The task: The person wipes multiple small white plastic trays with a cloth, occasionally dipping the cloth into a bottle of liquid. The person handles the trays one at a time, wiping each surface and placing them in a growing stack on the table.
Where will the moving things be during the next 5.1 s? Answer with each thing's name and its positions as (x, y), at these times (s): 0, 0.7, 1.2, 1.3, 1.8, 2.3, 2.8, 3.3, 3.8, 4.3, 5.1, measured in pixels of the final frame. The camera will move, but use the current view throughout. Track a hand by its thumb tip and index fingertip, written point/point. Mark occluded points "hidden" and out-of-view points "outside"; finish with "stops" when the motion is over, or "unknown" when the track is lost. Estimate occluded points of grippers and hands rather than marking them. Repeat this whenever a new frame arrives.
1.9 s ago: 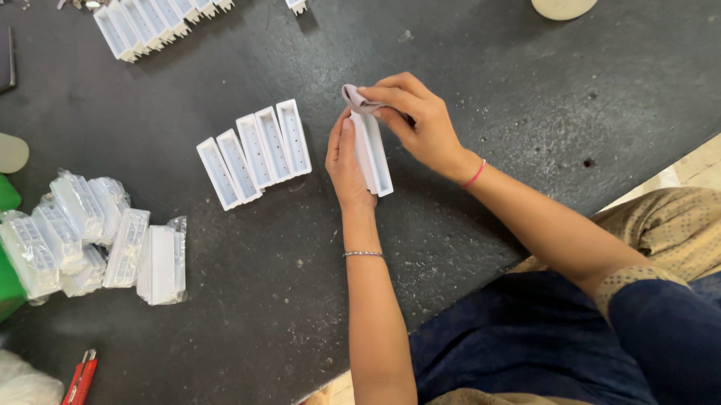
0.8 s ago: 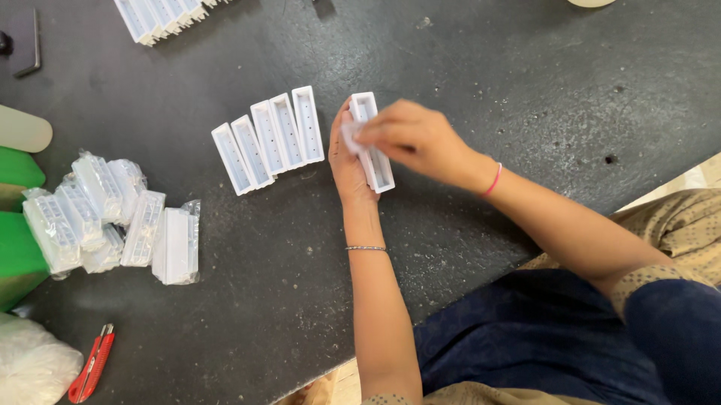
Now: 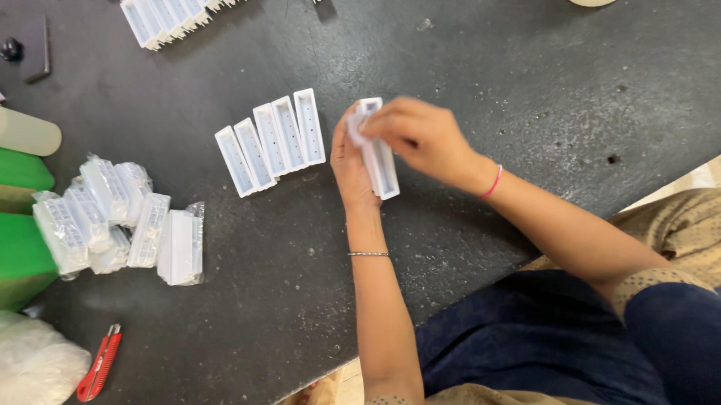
grey cloth: (359, 128) (380, 159) (370, 129) (363, 171) (391, 143) (401, 97) (382, 112) (389, 178) (412, 87) (412, 88) (370, 100)
white plastic tray: (379, 150) (345, 149) (363, 148) (349, 149) (334, 147) (354, 141) (371, 145) (346, 147) (363, 142) (374, 148) (383, 132)
left hand: (356, 124)/(359, 106) (318, 127)/(332, 109) (328, 123)/(342, 103) (313, 126)/(325, 106) (297, 132)/(309, 110) (325, 124)/(348, 101) (345, 126)/(366, 98) (317, 130)/(338, 98) (338, 128)/(353, 105) (345, 128)/(368, 108) (357, 119)/(353, 96)
right hand: (384, 136)/(369, 130) (401, 151)/(384, 144) (391, 134)/(374, 130) (387, 161)/(368, 165) (403, 142)/(386, 134) (404, 98)/(398, 78) (390, 123)/(379, 104) (402, 179)/(380, 168) (416, 87)/(407, 68) (417, 86)/(409, 66) (382, 111)/(371, 88)

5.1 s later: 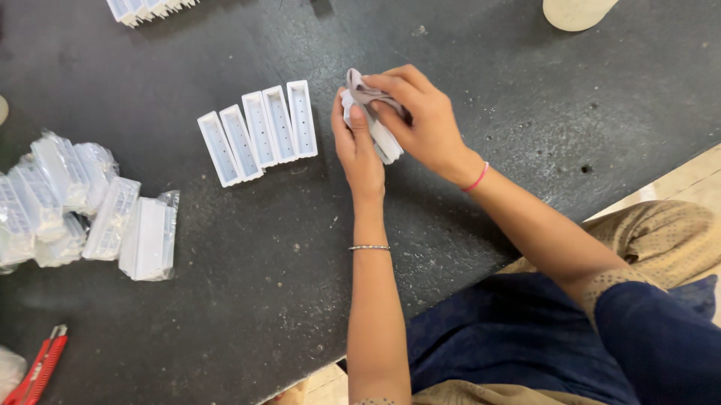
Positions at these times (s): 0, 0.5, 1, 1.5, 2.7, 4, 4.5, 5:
grey cloth: (370, 93) (437, 126) (380, 96) (423, 58) (419, 54) (432, 50) stops
white plastic tray: (375, 129) (367, 114) (374, 108) (345, 109) (314, 95) (317, 114) (317, 114) (315, 107)
plastic-wrapped pack of white trays: (113, 218) (113, 218) (113, 218) (113, 218) (113, 218) (229, 175) (394, 182) (390, 187)
left hand: (351, 113)/(346, 92) (367, 106)/(347, 81) (394, 109)/(360, 73) (372, 115)/(355, 80) (350, 111)/(332, 95) (219, 184)/(197, 178) (387, 191)/(368, 160) (331, 148)/(322, 110)
right hand: (380, 106)/(372, 81) (436, 136)/(426, 118) (400, 98)/(383, 87) (429, 64)/(419, 45) (422, 58)/(417, 44) (433, 46)/(431, 28) stops

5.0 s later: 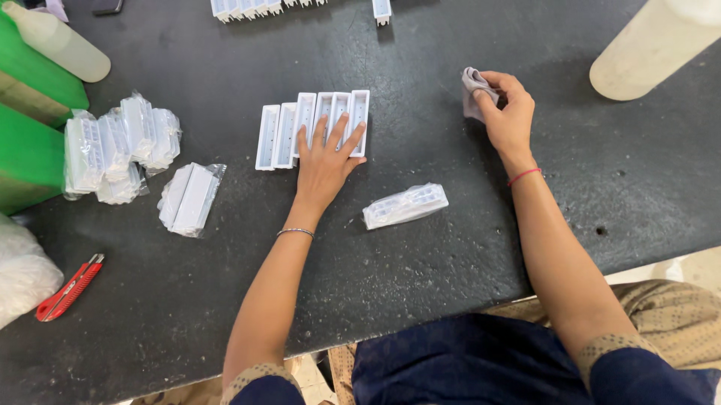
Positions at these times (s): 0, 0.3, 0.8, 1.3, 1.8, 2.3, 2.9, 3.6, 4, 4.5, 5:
grey cloth: (475, 93) (469, 96) (464, 95) (461, 98) (462, 97) (463, 98) (459, 101) (466, 92) (464, 94) (463, 97) (461, 100)
white plastic tray: (358, 121) (360, 108) (356, 55) (355, 54) (355, 54) (354, 47) outside outside stops
white plastic tray: (267, 137) (267, 137) (267, 137) (267, 137) (267, 137) (267, 137) (267, 137) (267, 137) (273, 119) (297, 19) (299, 13)
white plastic tray: (286, 135) (286, 135) (286, 135) (286, 135) (286, 135) (286, 135) (286, 135) (286, 135) (293, 117) (313, 17) (314, 9)
white plastic tray: (304, 123) (305, 113) (298, 80) (301, 66) (304, 56) (306, 51) (326, 5) stops
white plastic tray: (323, 119) (324, 110) (322, 60) (321, 61) (321, 61) (322, 51) (346, 1) stops
white plastic tray: (340, 119) (342, 108) (338, 58) (337, 58) (337, 58) (337, 50) outside (359, 1) stops
left hand: (363, 161)/(363, 125) (365, 146)/(358, 116) (369, 91)/(356, 61) (298, 69)/(291, 60) (312, 43)/(292, 34) (368, 76)/(352, 43) (384, 11)/outside (368, 90)/(350, 47) (307, 145)/(294, 116) (337, 27)/(317, 5) (378, 13)/outside
right hand: (479, 91)/(481, 76) (472, 95)/(474, 80) (466, 94)/(469, 79) (465, 96)/(466, 80) (465, 95)/(467, 80) (465, 96)/(468, 81) (461, 99)/(464, 84) (469, 90)/(470, 75) (468, 91)/(470, 77) (466, 95)/(468, 82) (463, 97)/(467, 83)

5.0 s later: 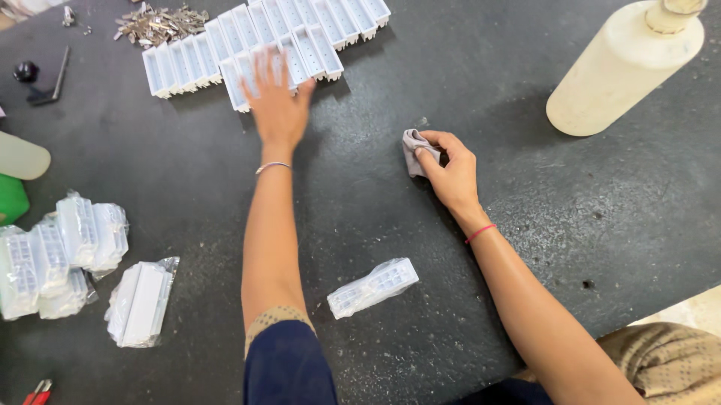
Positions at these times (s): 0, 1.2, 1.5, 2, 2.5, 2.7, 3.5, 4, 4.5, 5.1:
grey cloth: (418, 152) (421, 152) (423, 154) (421, 152) (419, 154) (419, 154) (423, 153) (437, 152) (504, 124) (501, 159)
white plastic tray: (266, 68) (266, 68) (266, 68) (264, 69) (262, 73) (262, 72) hidden hidden (270, 88) hidden
plastic-wrapped pack of white trays: (373, 288) (373, 288) (373, 288) (373, 288) (373, 288) (373, 288) (373, 288) (373, 288) (368, 226) (371, 231)
left hand: (318, 75)/(286, 42) (347, 102)/(332, 53) (296, 161)/(278, 123) (281, 83)/(269, 66) (275, 86)/(272, 75) (268, 85)/(269, 77) (329, 87)/(291, 50) (370, 325)/(359, 260) (365, 229)/(352, 208) (367, 232)/(357, 215)
right hand: (420, 150)/(421, 134) (419, 145)/(420, 131) (421, 145)/(421, 130) (419, 147)/(420, 133) (419, 148)/(420, 134) (419, 149)/(419, 134) (423, 146)/(422, 131) (438, 132)/(439, 127) (511, 108)/(508, 95) (454, 135)/(455, 121)

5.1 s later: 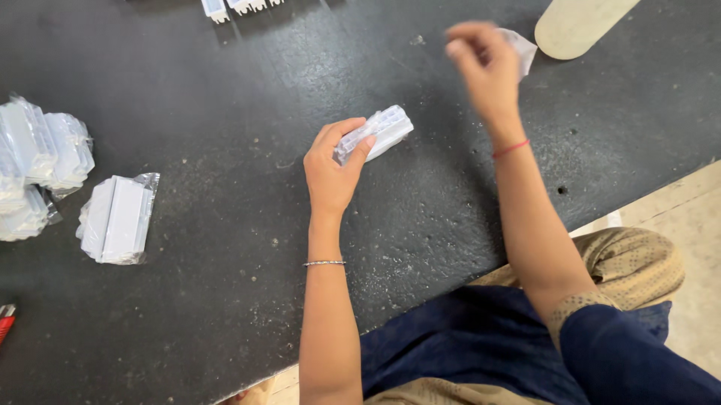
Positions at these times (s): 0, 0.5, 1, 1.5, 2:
plastic-wrapped pack of white trays: (374, 135) (376, 139) (372, 143) (364, 142) (348, 151)
left hand: (370, 136)/(360, 121) (366, 135)/(365, 123) (366, 141)/(360, 126) (361, 131)/(344, 133) (361, 147)/(344, 131)
right hand: (453, 47)/(455, 32) (386, 125)/(375, 113) (383, 139)/(378, 130) (377, 122)/(379, 117) (371, 139)/(370, 135)

